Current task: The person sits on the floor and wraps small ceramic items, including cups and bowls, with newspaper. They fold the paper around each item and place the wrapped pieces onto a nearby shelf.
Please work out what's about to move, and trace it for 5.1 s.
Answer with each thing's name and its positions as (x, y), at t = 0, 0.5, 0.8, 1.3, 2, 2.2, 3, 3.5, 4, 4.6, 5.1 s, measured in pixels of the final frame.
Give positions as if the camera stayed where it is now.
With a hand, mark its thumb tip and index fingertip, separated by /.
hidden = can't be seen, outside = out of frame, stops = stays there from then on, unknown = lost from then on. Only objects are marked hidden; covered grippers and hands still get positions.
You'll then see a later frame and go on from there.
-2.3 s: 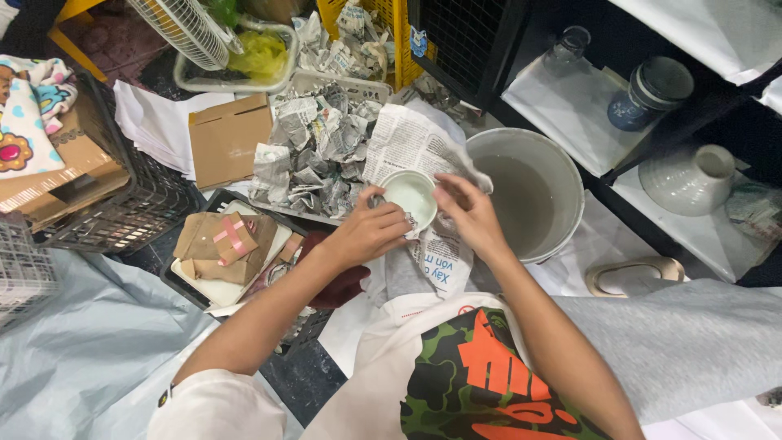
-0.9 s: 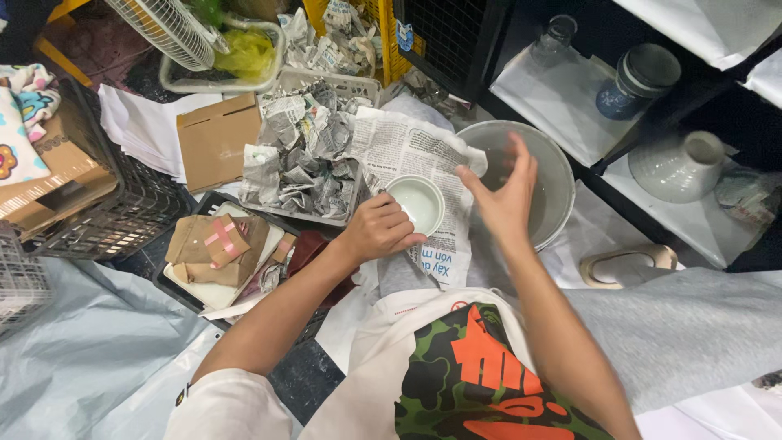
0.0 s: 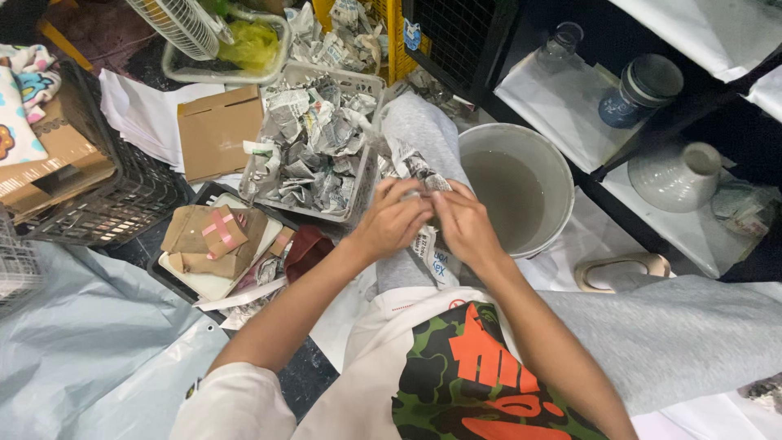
newspaper sheet with short blue headline: (418, 202) (410, 212) (412, 215) (415, 216) (416, 221) (416, 223) (409, 196) (421, 185) (444, 209) (488, 265) (493, 308)
left hand: (430, 217)/(429, 207) (402, 199)/(389, 173) (401, 192)/(386, 166) (387, 207)/(403, 209) (406, 201)/(412, 163) (394, 194)/(411, 176) (397, 183)/(407, 163) (407, 186)/(414, 176) (429, 218)/(444, 202) (465, 258)/(470, 242) (490, 306)/(470, 303)
right hand: (437, 202)/(429, 200) (417, 222)/(417, 217) (414, 224)/(416, 219) (425, 213)/(422, 205) (420, 195)/(417, 176) (416, 199)/(423, 169) (436, 240)/(423, 227) (400, 234)/(403, 201) (432, 231)/(448, 247) (532, 233)/(524, 265) (525, 310)/(540, 318)

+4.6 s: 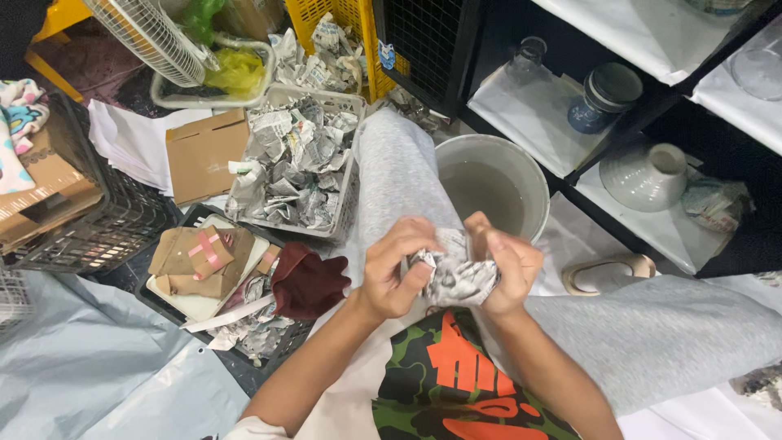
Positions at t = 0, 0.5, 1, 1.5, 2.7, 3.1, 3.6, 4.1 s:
newspaper sheet with short blue headline: (455, 269) (457, 311) (444, 347) (444, 291) (503, 367) (518, 375) (514, 384) (516, 381)
left hand: (429, 263)/(436, 247) (453, 309)/(434, 307) (454, 329)/(486, 290) (438, 270)/(450, 235) (459, 353)/(439, 358) outside/(467, 376) outside/(450, 392) outside/(490, 404)
right hand: (496, 236)/(492, 267) (487, 311)/(505, 319) (483, 358)/(500, 351) (443, 372)/(450, 339) (580, 359)/(488, 327) (585, 342)/(536, 343) (599, 385)/(527, 366) (549, 437)/(543, 414)

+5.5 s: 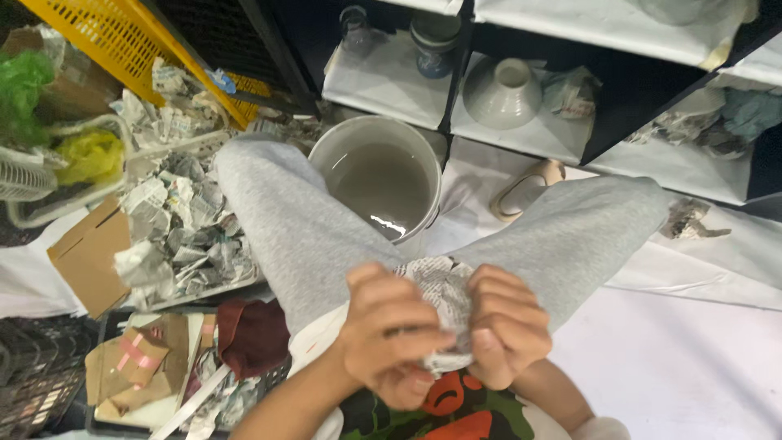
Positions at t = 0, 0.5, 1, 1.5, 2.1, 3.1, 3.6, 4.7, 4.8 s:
newspaper sheet with short blue headline: (440, 312) (434, 339) (414, 260) (394, 135) outside outside hidden hidden hidden
crumpled newspaper piece with blue print: hidden hidden hidden hidden hidden hidden (188, 175) (225, 205) (218, 202)
left hand: (428, 359)/(433, 330) (398, 325)/(379, 336) (398, 235)/(387, 261) (380, 88)/(384, 105) (375, 6)/outside outside (188, 199)/(188, 201) (225, 222)/(230, 226) (226, 221)/(226, 225)
right hand: (477, 331)/(487, 338) (486, 316)/(486, 335) (425, 249)/(427, 237) (405, 101)/(403, 90) outside (358, 92)/(355, 80) (250, 204)/(237, 176) (207, 211)/(205, 196) (205, 209)/(205, 196)

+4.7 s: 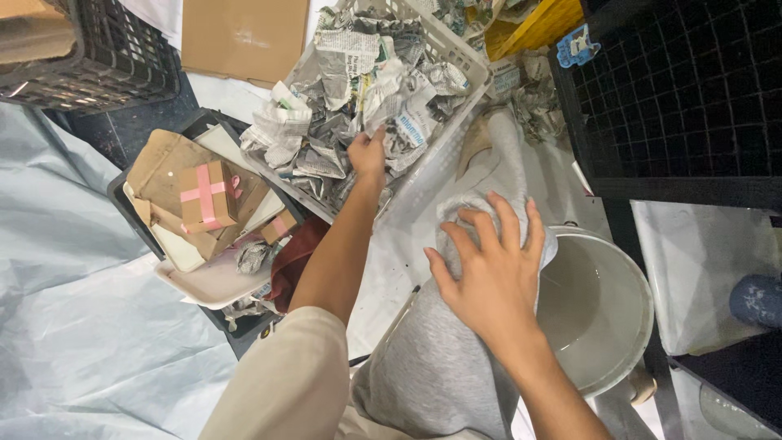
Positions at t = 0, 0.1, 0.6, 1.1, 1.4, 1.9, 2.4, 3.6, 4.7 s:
crumpled newspaper piece with blue print: (401, 108) (401, 102) (411, 106) (391, 152) (406, 87) (441, 75) stops
newspaper sheet with blue headline and photo: hidden hidden hidden hidden hidden (355, 140) (355, 136) outside outside
left hand: (383, 126)/(382, 129) (387, 130)/(380, 128) (392, 128)/(390, 115) (377, 142)/(401, 131) (378, 104)/(386, 105) (361, 185)/(365, 160) (351, 137)/(344, 124) outside/(548, 428) outside
right hand: (431, 253)/(445, 228) (432, 251)/(446, 229) (434, 252)/(449, 230) (439, 262)/(446, 232) (444, 263)/(457, 236) (450, 265)/(464, 240) (451, 278)/(466, 252) outside outside

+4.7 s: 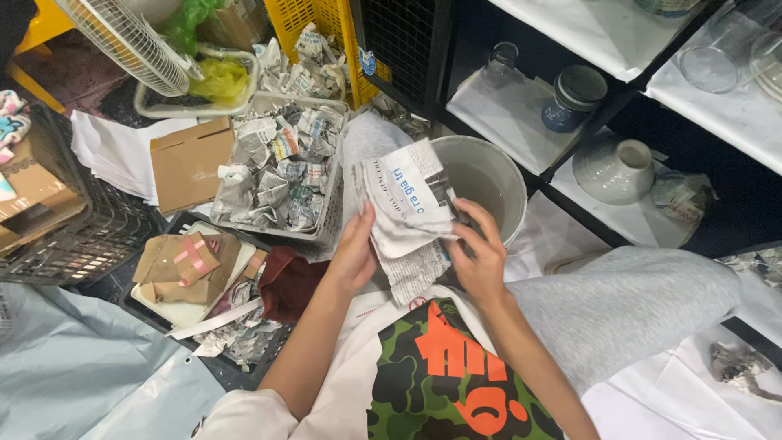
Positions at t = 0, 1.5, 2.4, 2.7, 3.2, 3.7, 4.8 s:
newspaper sheet with blue headline and photo: (403, 214) (409, 211) (403, 192) (383, 174) (380, 179) (381, 175) (370, 172)
left hand: (368, 202)/(391, 196) (339, 227)/(351, 226) (338, 234)/(348, 208) (342, 233)/(335, 191) (384, 280)/(383, 192) (429, 275)/(433, 199) (415, 277)/(414, 263)
right hand: (451, 239)/(445, 221) (470, 212)/(472, 200) (463, 216)/(468, 203) (462, 219)/(466, 205) (456, 221)/(461, 207) (453, 224)/(461, 214) (477, 215)/(494, 197)

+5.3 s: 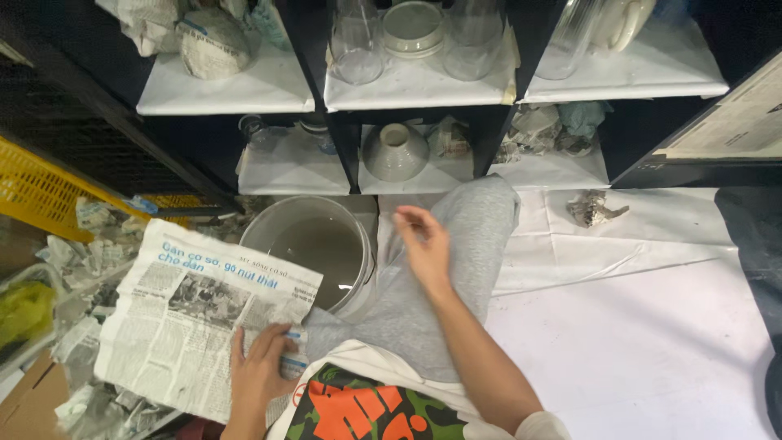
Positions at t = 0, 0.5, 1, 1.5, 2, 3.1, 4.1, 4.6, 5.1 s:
newspaper sheet with blue headline and photo: (202, 320) (196, 323) (203, 318) (190, 318) (169, 345) (191, 328) (202, 310) (211, 334) (220, 298)
white ceramic mug: (621, 22) (618, 3) (667, 9) (415, 179) (202, 336) (232, 307) (219, 322) (204, 350) (213, 347)
left hand: (309, 372)/(289, 352) (301, 358)/(286, 343) (300, 373)/(283, 324) (307, 369)/(272, 314) (296, 381)/(265, 346) (233, 397)/(170, 399) (250, 365)/(219, 354) (185, 382)/(208, 350) (235, 351)/(221, 334)
right hand: (398, 216)/(400, 205) (614, 8)/(614, 23) (660, 33)/(652, 46) (450, 222)/(445, 224) (229, 315)/(228, 327) (262, 295)/(261, 304) (253, 316)/(253, 326) (242, 339)/(241, 353) (250, 332)/(248, 343)

